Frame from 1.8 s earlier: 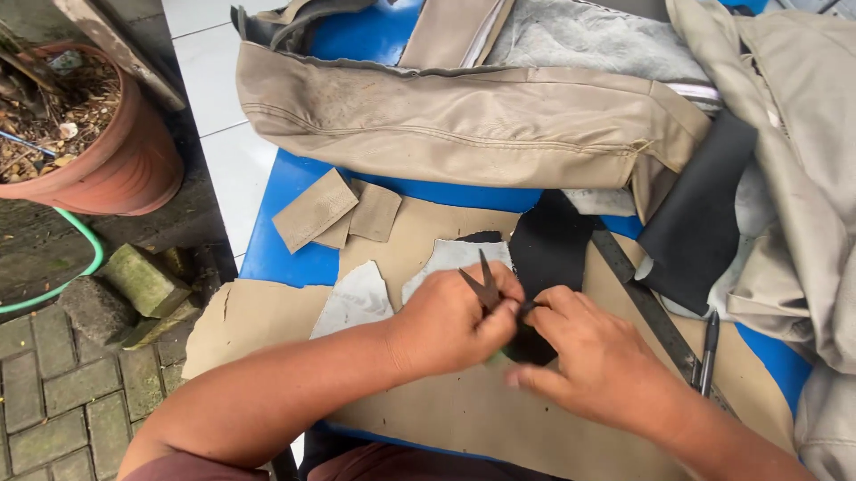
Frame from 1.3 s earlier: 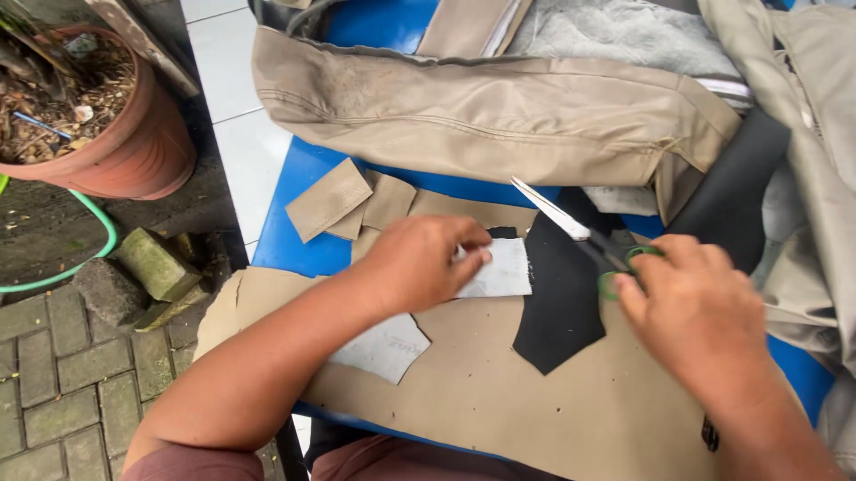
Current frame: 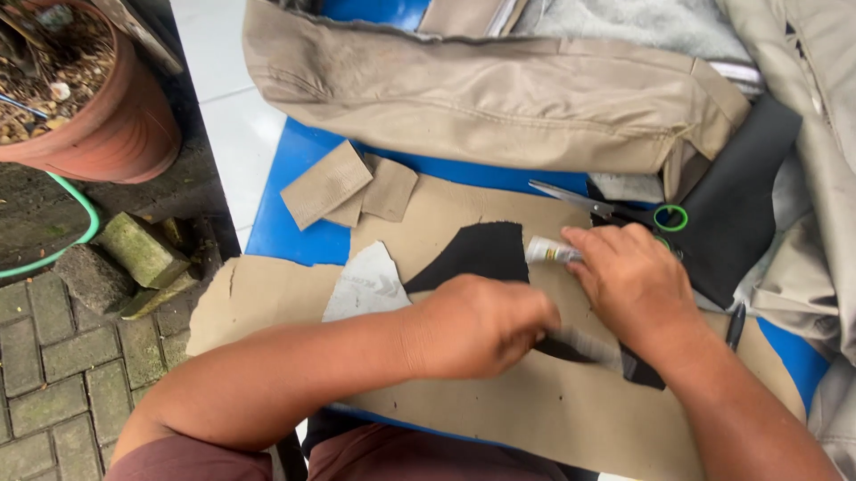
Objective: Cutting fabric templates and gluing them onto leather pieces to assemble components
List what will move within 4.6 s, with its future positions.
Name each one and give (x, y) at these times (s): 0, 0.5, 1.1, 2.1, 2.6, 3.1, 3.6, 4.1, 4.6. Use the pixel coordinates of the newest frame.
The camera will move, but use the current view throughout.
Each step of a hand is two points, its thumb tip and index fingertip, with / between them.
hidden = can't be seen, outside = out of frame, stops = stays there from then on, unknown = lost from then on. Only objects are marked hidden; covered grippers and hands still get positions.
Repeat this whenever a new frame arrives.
white glue tube: (555, 251) (686, 230) (558, 351) (543, 359) (543, 360) (546, 363) (555, 365) (577, 301) (573, 301)
blunt-tipped black leather piece with white backing: (575, 347) (586, 327) (540, 319) stops
larger black leather offcut: (629, 314) (632, 285) stops
left hand: (531, 333)/(550, 331) (546, 320)/(543, 335) (514, 335)/(535, 314) (502, 342)/(537, 310) (504, 338)/(537, 310) (506, 337)/(538, 311) (505, 339)/(537, 309) (505, 338)/(533, 286) (503, 340)/(530, 286)
right hand: (575, 263)/(569, 231) (686, 247)/(677, 207) (532, 367)/(530, 353) (520, 374)/(517, 361) (522, 369)/(518, 357) (524, 372)/(520, 362) (533, 376)/(529, 372) (553, 311)/(550, 296) (555, 308)/(548, 301)

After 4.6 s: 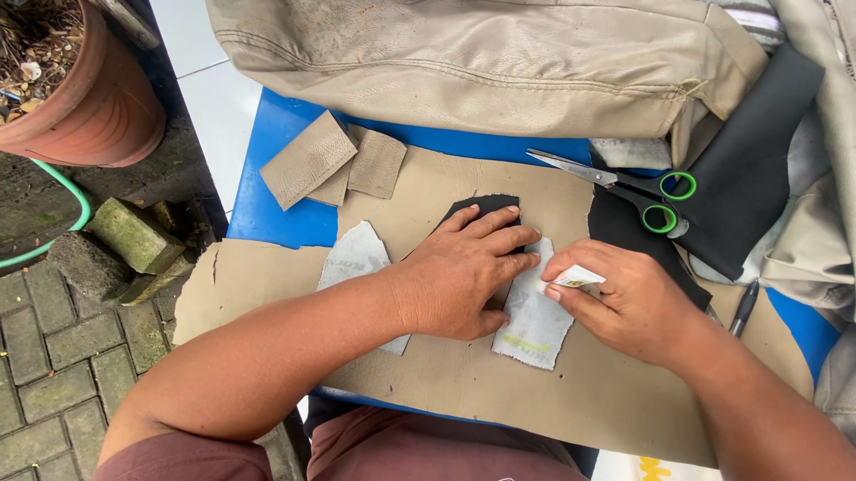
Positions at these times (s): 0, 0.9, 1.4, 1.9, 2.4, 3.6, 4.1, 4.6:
white glue tube: (572, 278) (594, 317) (574, 346) (562, 364) (557, 370) (585, 302) stops
blunt-tipped black leather piece with white backing: (535, 310) (535, 310) (535, 310) (532, 306) (533, 305) (536, 285) stops
left hand: (500, 319)/(527, 263) (499, 300)/(491, 316) (483, 334)/(491, 315) (496, 320)/(491, 312) (488, 386)/(497, 316) (545, 306)/(521, 283) (531, 286)/(516, 280) (510, 271)/(499, 299)
right hand: (553, 285)/(546, 278) (577, 339)/(573, 316) (569, 338)/(569, 335) (551, 377)/(567, 355) (556, 360)/(566, 355) (570, 309)/(579, 301) (571, 305)/(595, 306) (586, 298)/(570, 295)

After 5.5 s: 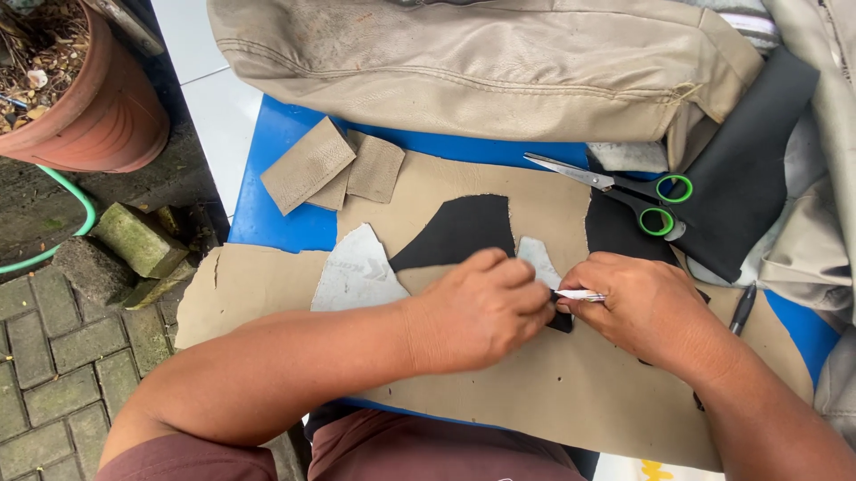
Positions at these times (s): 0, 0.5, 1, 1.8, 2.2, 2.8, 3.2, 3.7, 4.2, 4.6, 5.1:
white glue tube: (579, 295) (586, 285) (564, 266) (556, 261) (572, 273) (564, 315) (595, 281) (567, 303) (556, 307) (566, 300) (569, 260)
blunt-tipped black leather piece with white backing: (546, 287) (549, 288) (547, 289) (542, 288) (545, 297) (536, 301) (547, 304) (534, 283) (528, 285) (530, 288) (540, 293)
left hand: (545, 316)/(549, 310) (523, 363)/(550, 298) (512, 362)/(521, 309) (510, 356)/(518, 310) (511, 349)/(514, 316) (497, 329)/(507, 307) (516, 334)/(541, 286) (509, 321)/(516, 296) (510, 313)/(517, 293) (510, 313)/(520, 291) (510, 315)/(525, 292)
right hand: (568, 302)/(572, 297) (566, 295)/(570, 294) (550, 264)/(542, 235) (544, 272)/(539, 237) (559, 288)/(549, 243) (567, 315)/(541, 301) (582, 293)/(562, 288) (545, 318)/(540, 304) (532, 313)/(524, 308) (538, 307)/(536, 307) (554, 269)/(554, 266)

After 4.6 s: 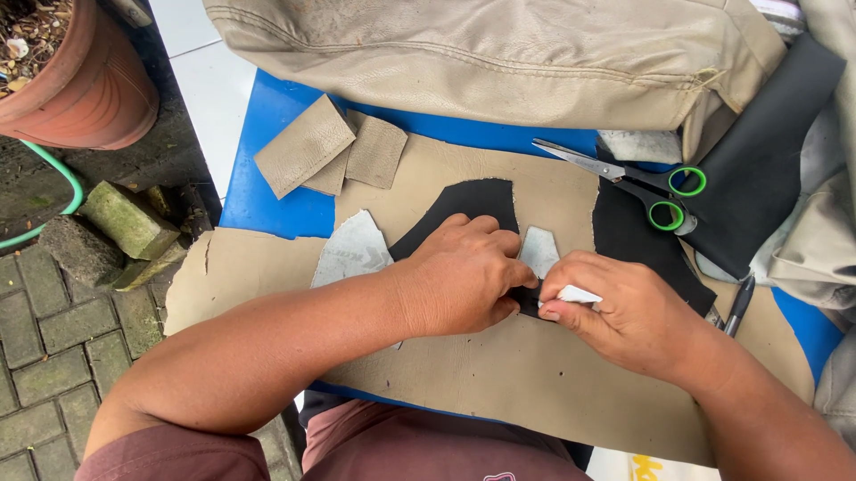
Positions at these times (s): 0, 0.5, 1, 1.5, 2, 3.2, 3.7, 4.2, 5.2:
white glue tube: (572, 295) (575, 253) (564, 246) (571, 310) (557, 342) (638, 224) (435, 134) (467, 166) (571, 313)
blunt-tipped black leather piece with white backing: (534, 281) (544, 286) (544, 285) (533, 292) (530, 291) (575, 225) (409, 159) stops
pointed black leather piece with white backing: (465, 210) (465, 210) (465, 210) (465, 210) (465, 210) (465, 210) (465, 210) (465, 210) (521, 268)
left hand: (513, 306)/(523, 284) (511, 308)/(528, 285) (512, 306)/(517, 285) (510, 308)/(518, 265) (514, 316)/(505, 295) (545, 341)/(522, 318) (524, 366)/(519, 353) (526, 361)/(516, 354) (508, 238)/(508, 239)
right hand: (543, 302)/(541, 301) (559, 262)/(559, 258) (542, 261)/(551, 228) (548, 303)/(539, 281) (568, 307)/(541, 300) (594, 234)/(601, 194) (420, 156)/(411, 113) (446, 181)/(436, 158) (531, 349)/(536, 291)

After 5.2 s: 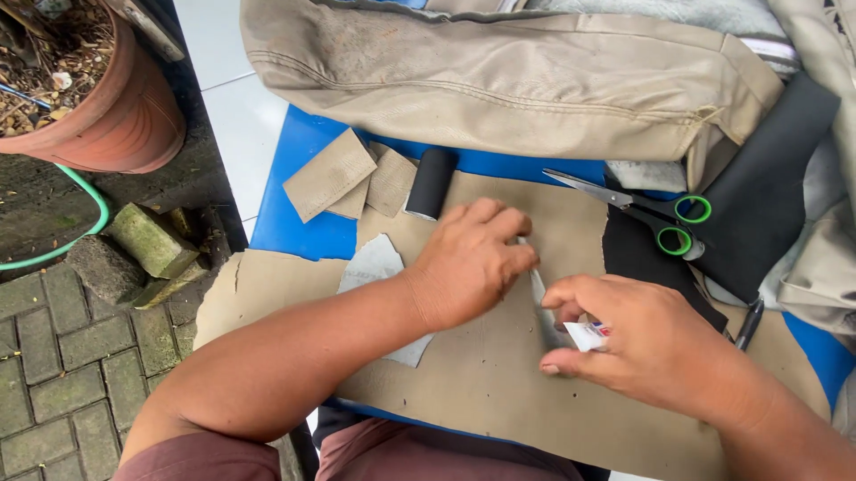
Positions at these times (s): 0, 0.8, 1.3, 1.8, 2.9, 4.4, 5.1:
white glue tube: (587, 335) (545, 338) (547, 345) (560, 338) (565, 343) (579, 275) (552, 294)
pointed black leather piece with white backing: (538, 291) (511, 286) (512, 288) (512, 288) (519, 292) (517, 272) (521, 270)
left hand: (525, 262)/(525, 263) (485, 309)/(522, 283) (486, 320)/(522, 281) (486, 323)/(524, 280) (487, 348)/(492, 309) (492, 298)/(471, 287) (485, 304)/(476, 299)
right hand: (548, 370)/(552, 314) (523, 347)/(518, 337) (528, 347)/(523, 347) (548, 343)/(538, 345) (545, 356)/(543, 336) (539, 296)/(547, 256) (544, 287)/(535, 279)

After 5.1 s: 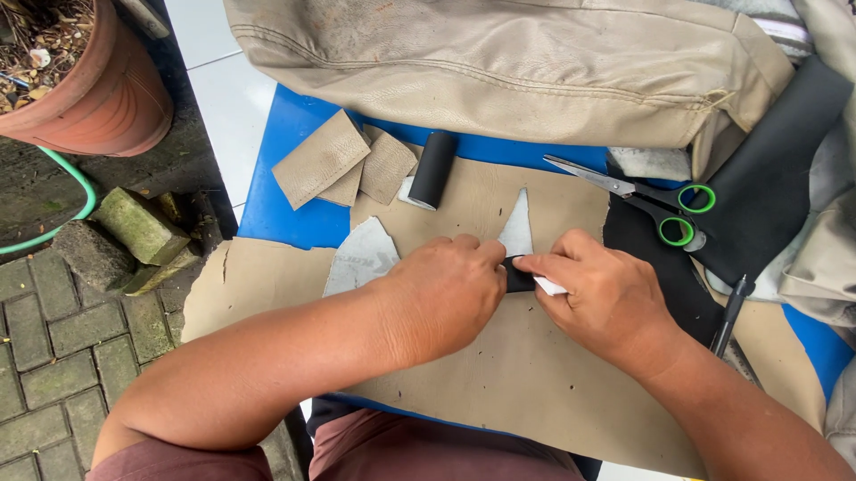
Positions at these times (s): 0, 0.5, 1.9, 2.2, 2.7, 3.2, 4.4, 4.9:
white glue tube: (550, 283) (558, 283) (548, 281) (606, 254) (624, 284) (576, 287) (602, 230) (642, 220)
pointed black leather piece with white backing: (518, 258) (512, 260) (521, 252) (543, 255) (561, 241) (544, 266) stops
left hand: (481, 293)/(472, 288) (471, 297)/(457, 287) (496, 266)/(487, 265) (513, 263)/(501, 265) (530, 259)/(556, 179) (509, 296)/(508, 290) (512, 311)/(518, 296) (508, 313)/(531, 290)
right hand: (541, 276)/(532, 267) (553, 277)/(534, 267) (531, 272)/(533, 259) (567, 266)/(560, 264) (584, 252)/(588, 241) (589, 269)/(551, 264) (571, 219)/(585, 222) (619, 202)/(607, 193)

